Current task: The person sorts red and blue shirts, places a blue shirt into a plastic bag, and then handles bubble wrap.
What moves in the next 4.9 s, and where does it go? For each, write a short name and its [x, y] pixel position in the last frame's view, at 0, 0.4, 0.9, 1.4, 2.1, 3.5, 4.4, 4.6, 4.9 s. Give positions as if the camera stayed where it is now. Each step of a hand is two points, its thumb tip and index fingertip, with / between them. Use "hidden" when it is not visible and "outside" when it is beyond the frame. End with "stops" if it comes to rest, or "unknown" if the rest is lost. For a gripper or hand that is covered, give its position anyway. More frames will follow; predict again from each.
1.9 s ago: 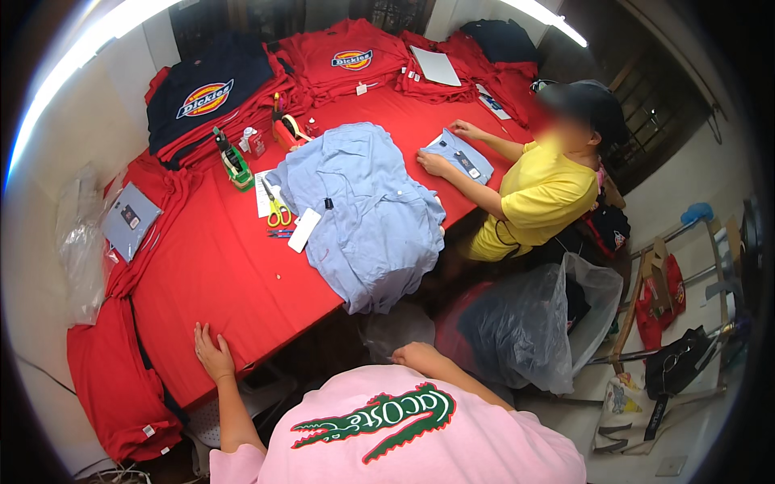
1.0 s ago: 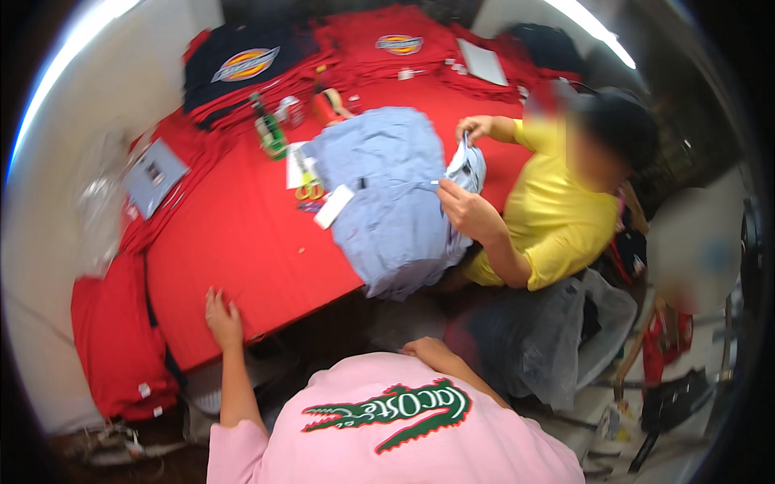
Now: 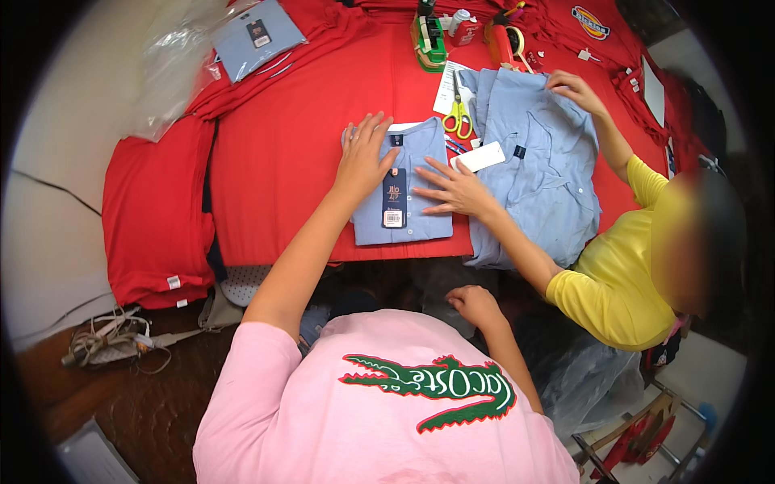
folded light blue shirt with tag: [403, 184] [404, 222] [403, 228] [403, 228] [403, 228] [405, 229] [410, 234] [410, 232] [403, 233]
clear plastic garment bag: [451, 288] [457, 286] [416, 308] [399, 294] [380, 281] [402, 282] [412, 267] [411, 265] [404, 265]
left hand: [395, 150]/[387, 124] [421, 183]/[421, 160] [392, 308]/[396, 297] [355, 282]/[354, 280] [326, 242]/[326, 244] [361, 236]/[357, 233] [408, 202]/[416, 176] [390, 216]/[392, 193] [370, 240]/[365, 233]
right hand: [451, 301]/[450, 298] [438, 312]/[436, 311] [445, 305]/[440, 302] [444, 274]/[447, 271] [426, 266]/[433, 262] [450, 233]/[454, 229] [447, 221]/[450, 215] [452, 223]/[454, 216] [416, 193]/[416, 177]

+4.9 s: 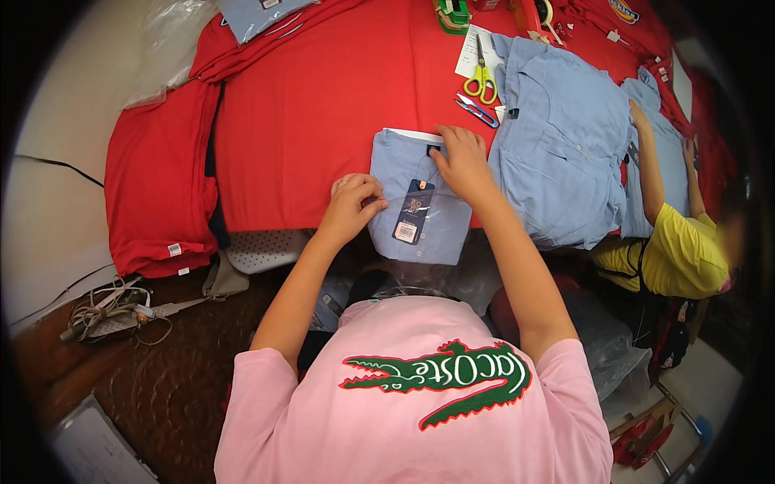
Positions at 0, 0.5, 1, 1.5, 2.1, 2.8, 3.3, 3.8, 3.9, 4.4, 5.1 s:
folded light blue shirt with tag: [419, 197] [407, 208] [401, 208] [338, 11] [363, 56] [367, 58] [369, 61] stops
clear plastic garment bag: [419, 234] [404, 232] [402, 202] [355, 39] [371, 80] stops
left hand: [383, 205]/[378, 198] [381, 174]/[375, 169] [362, 136]/[357, 140] [294, 107]/[286, 99] [373, 118]/[391, 90] [413, 108]/[423, 76] [413, 114]/[421, 80] unknown
right hand: [435, 157]/[434, 141] [451, 193]/[456, 180] [455, 152]/[461, 153] [463, 118]/[454, 111] [379, 171]/[373, 144] [424, 155]/[429, 147] [425, 158]/[427, 152] [420, 156]/[419, 144] [418, 155]/[421, 147] [418, 173]/[421, 167] [393, 153]/[395, 137]

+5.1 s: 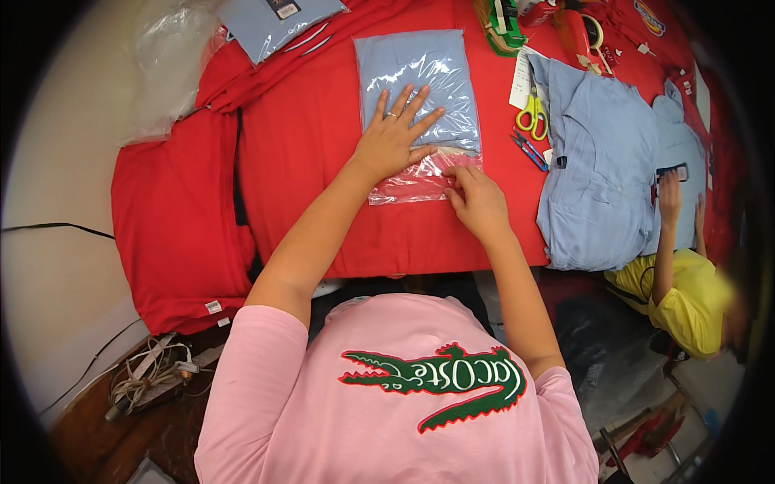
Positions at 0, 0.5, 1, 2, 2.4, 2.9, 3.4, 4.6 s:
folded light blue shirt with tag: [417, 92] [419, 92] [420, 93] [421, 96] [420, 92] [418, 90] [417, 95] [334, 27]
clear plastic garment bag: [419, 115] [422, 115] [419, 112] [424, 115] [421, 96] [419, 95] [420, 102] [338, 29]
right hand: [446, 192]/[448, 175] [449, 215]/[449, 209] [403, 199]/[403, 188] [487, 206]/[484, 197] [481, 109]/[477, 108] [482, 96]/[489, 79] [434, 94]/[440, 67] [373, 46]/[328, 32]

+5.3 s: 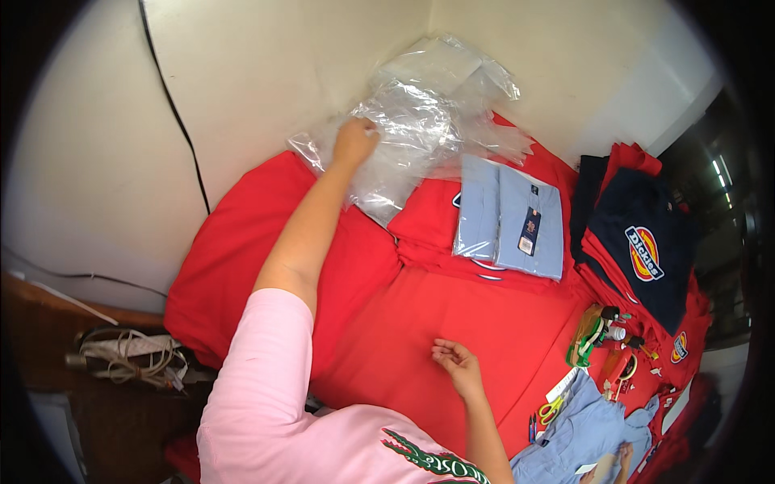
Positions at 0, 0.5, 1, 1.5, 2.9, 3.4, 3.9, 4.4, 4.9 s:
bunch of clear plastic bags: [394, 145] [397, 159] [391, 173] [440, 349] [433, 364] [442, 355] stops
clear plastic garment bag: hidden hidden hidden [429, 414] [456, 438] [465, 434] [470, 429] [477, 429] [474, 440]
left hand: [373, 135]/[373, 125] [377, 138]/[372, 99] [386, 136]/[389, 128] [410, 369]/[412, 350] [403, 417]/[410, 415] [408, 437]/[405, 433] [432, 413]/[437, 411] [475, 417]/[476, 410] [459, 430]/[480, 424]
right hand: [435, 357]/[436, 343] [411, 319]/[411, 306] [412, 317]/[438, 284] [473, 407]/[488, 389] [470, 452]/[462, 446] [487, 443]/[480, 433] [492, 432]/[496, 417] [500, 437]/[508, 416] [498, 435]/[499, 418]

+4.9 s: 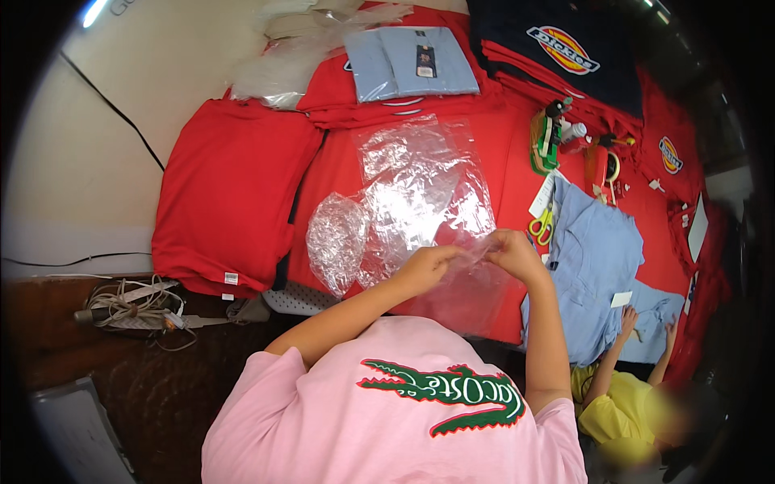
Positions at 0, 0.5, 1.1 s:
clear plastic garment bag: [466, 276] [423, 199] [418, 203]
left hand: [444, 269]/[464, 256] [363, 175]/[360, 165] [379, 165]/[374, 159]
right hand: [489, 263]/[483, 245] [414, 149]/[407, 143] [438, 188]/[435, 178]

